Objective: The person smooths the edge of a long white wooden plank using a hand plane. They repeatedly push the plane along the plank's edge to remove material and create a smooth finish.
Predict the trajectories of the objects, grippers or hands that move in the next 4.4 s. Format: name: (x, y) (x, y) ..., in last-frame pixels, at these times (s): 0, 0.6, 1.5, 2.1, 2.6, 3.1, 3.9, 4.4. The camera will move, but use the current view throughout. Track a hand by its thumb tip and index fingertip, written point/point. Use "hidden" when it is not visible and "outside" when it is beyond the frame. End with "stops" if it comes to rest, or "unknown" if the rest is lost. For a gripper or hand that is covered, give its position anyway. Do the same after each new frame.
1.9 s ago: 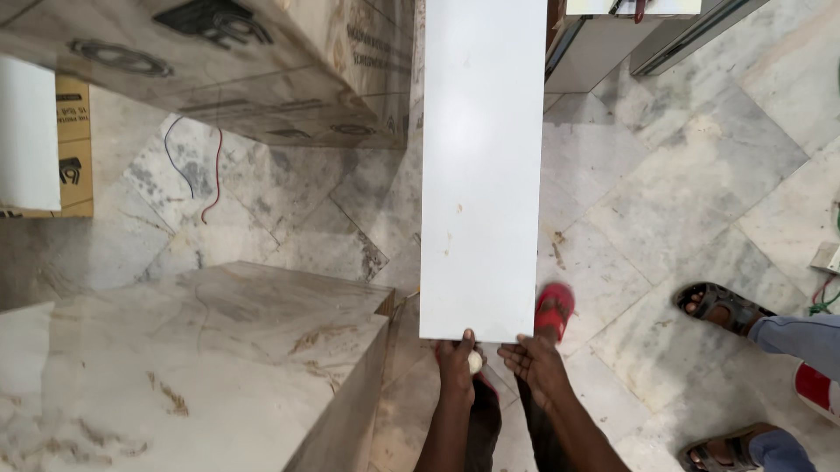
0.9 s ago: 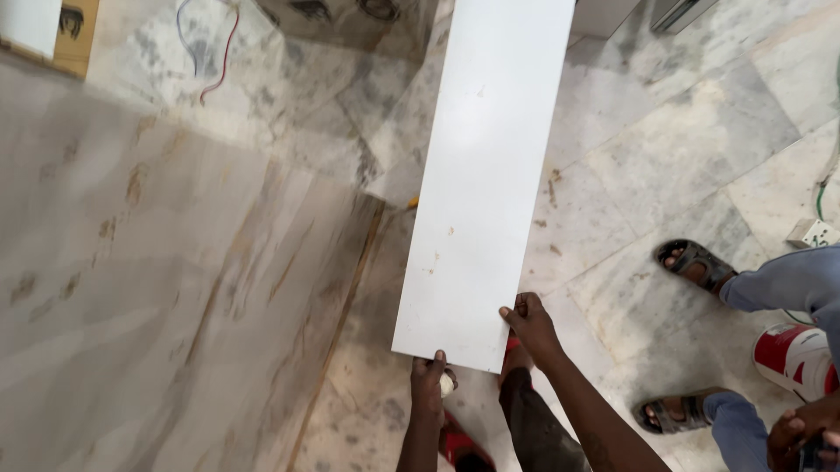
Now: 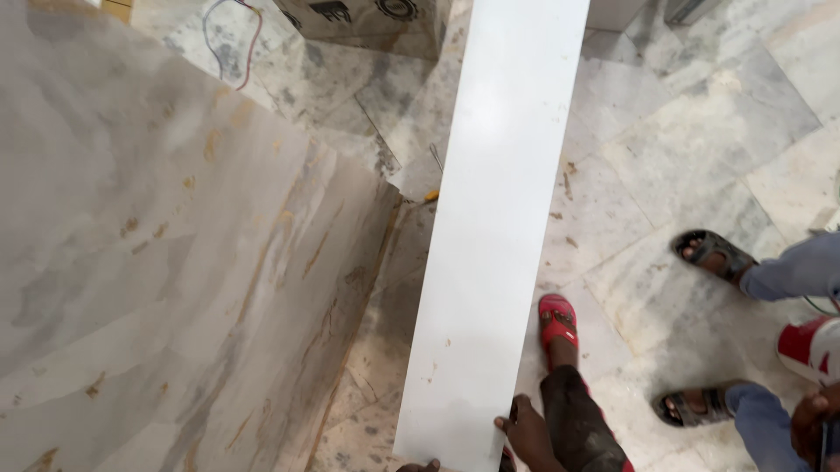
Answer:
long white laminated plank (drawer front): (505, 177) (496, 216) (444, 235) (449, 240) (454, 228) (451, 201) (439, 181) (420, 199)
left hand: (447, 425)/(427, 421) (413, 471)/(367, 469) (430, 436)/(422, 426) (436, 445)/(425, 438) outside/(398, 469) (386, 406)/(355, 373) (426, 256)/(366, 209) (426, 135)/(368, 127)
right hand: (496, 419)/(512, 411) (501, 304)/(520, 296) (472, 284)/(487, 275) (480, 288)/(494, 280) (468, 331)/(482, 322) (462, 335)/(480, 324) (486, 210)/(495, 208) outside

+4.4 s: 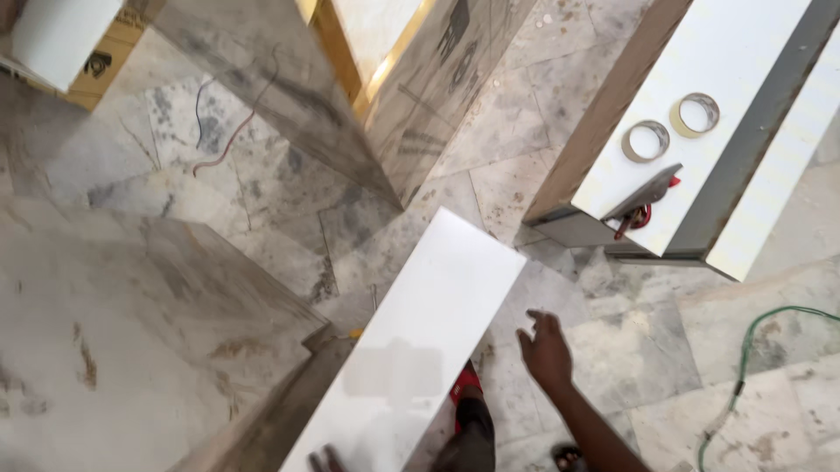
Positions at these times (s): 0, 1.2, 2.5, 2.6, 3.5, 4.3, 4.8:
long white laminated plank (drawer front): (374, 413) (376, 417) (359, 423) (349, 446) stops
metal hand plane with red knob: (640, 202) (640, 202) (590, 148) (587, 147) (535, 297) (517, 308) (551, 294)
left hand: (382, 443)/(341, 400) (448, 258)/(418, 249) (441, 287)/(436, 284) (441, 286)/(437, 284) (454, 284)/(448, 279) (448, 286)/(442, 281) (525, 282)/(515, 249)
right hand: (519, 333)/(531, 314) (510, 263)/(508, 249) (587, 150)/(564, 114) (584, 143)/(565, 107) (495, 256)/(476, 246) (487, 257)/(463, 245) (506, 231)/(491, 241)

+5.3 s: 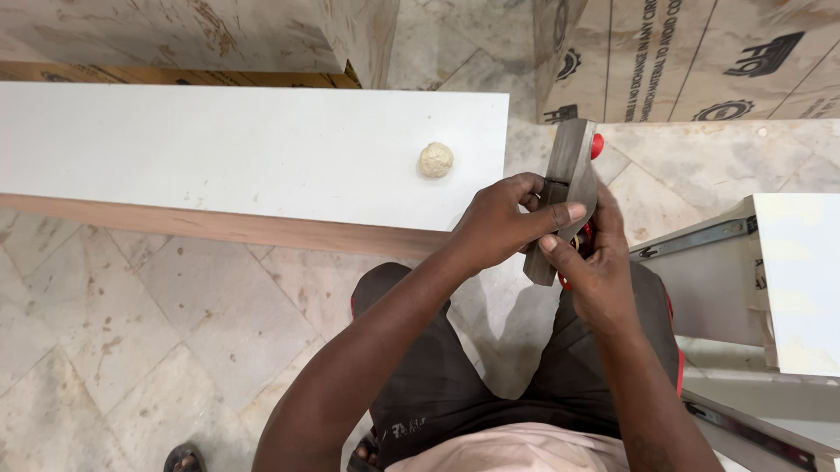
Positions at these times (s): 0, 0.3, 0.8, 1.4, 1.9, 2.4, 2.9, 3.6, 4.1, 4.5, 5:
metal hand plane with red knob: (564, 201) (539, 219) (519, 236) (522, 141) (516, 200) (520, 157) (522, 123) (518, 169) (521, 109) (520, 103) (520, 124)
left hand: (574, 207)/(552, 200) (529, 190)/(501, 208) (482, 174)/(489, 147) (481, 174)/(489, 148) (481, 180)/(488, 149) (482, 180)/(490, 148) (481, 183)/(491, 150) stops
right hand: (548, 238)/(580, 176) (532, 236)/(548, 193) (520, 242)/(531, 201) (527, 133)/(530, 104) (526, 199)/(530, 168) (525, 146)/(531, 119) (529, 112)/(535, 87) (525, 161)/(529, 139) (528, 92)/(530, 72) (527, 90)/(529, 67) (529, 117)/(531, 94)

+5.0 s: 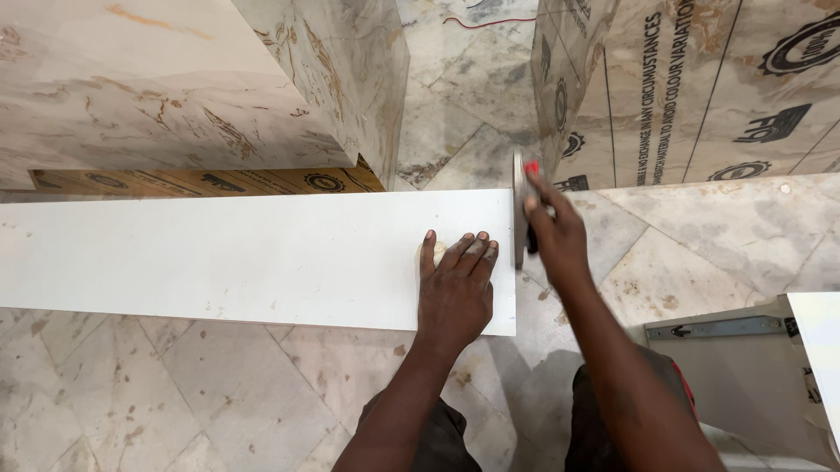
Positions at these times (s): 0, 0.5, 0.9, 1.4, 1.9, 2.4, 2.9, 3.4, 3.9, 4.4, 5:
metal hand plane with red knob: (524, 210) (526, 243) (523, 237) (520, 205) (517, 239) (525, 223) (529, 248) (518, 273) (523, 297) (522, 280) (516, 250)
left hand: (484, 278)/(493, 246) (485, 276)/(493, 246) (485, 277)/(493, 247) (482, 273)/(490, 241) (479, 272)/(491, 241) (476, 278)/(487, 246) (477, 267)/(485, 231) (478, 235)/(477, 218) (481, 207)/(474, 185) stops
right hand: (531, 204)/(533, 178) (532, 240)/(534, 213) (529, 235)/(533, 211) (527, 192)/(526, 166) (523, 225)/(526, 197) (537, 209)/(532, 188) (542, 235)/(537, 214) (529, 264)/(524, 238) (532, 290)/(531, 262) (527, 270)/(526, 242) (526, 241)/(526, 221)

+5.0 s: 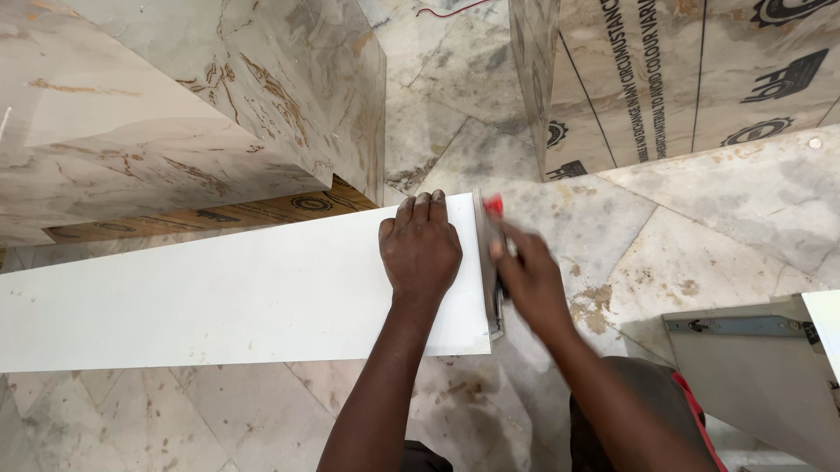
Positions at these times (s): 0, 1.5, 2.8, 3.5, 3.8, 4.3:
metal hand plane with red knob: (490, 258) (494, 296) (484, 222) (489, 257) (479, 187) (498, 308)
right hand: (496, 249)/(499, 224) (501, 292)/(498, 263) (492, 213)/(490, 187) (494, 243)/(494, 214) (484, 175)/(483, 151) (508, 303)/(504, 270)

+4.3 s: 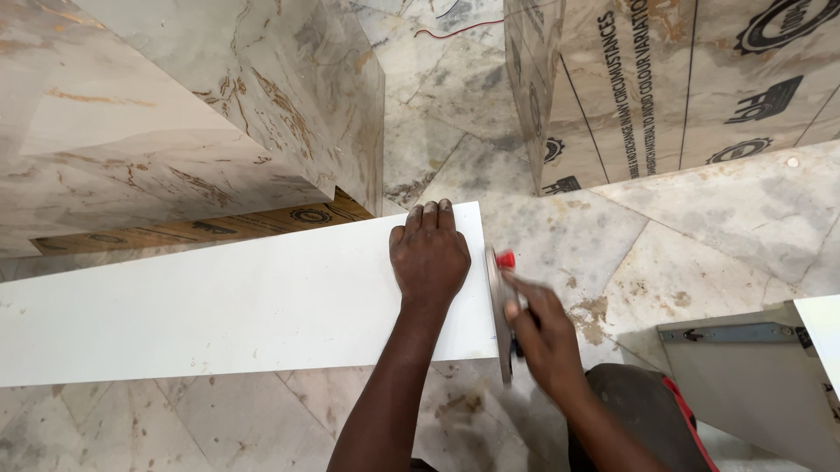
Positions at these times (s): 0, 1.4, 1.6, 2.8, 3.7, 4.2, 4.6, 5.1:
metal hand plane with red knob: (501, 313) (525, 302) (512, 322) (519, 296) (527, 297) (517, 260) (511, 234) (515, 231)
left hand: (450, 230)/(442, 205) (465, 260)/(455, 225) (464, 274)/(453, 236) (475, 265)/(458, 226) (476, 263)/(462, 224) stops
right hand: (512, 308)/(507, 277) (537, 291)/(526, 260) (526, 317)/(518, 282) (533, 292)/(526, 260) (537, 292)/(532, 257) (522, 249)/(513, 218) (516, 219)/(507, 190) (518, 218)/(513, 191)

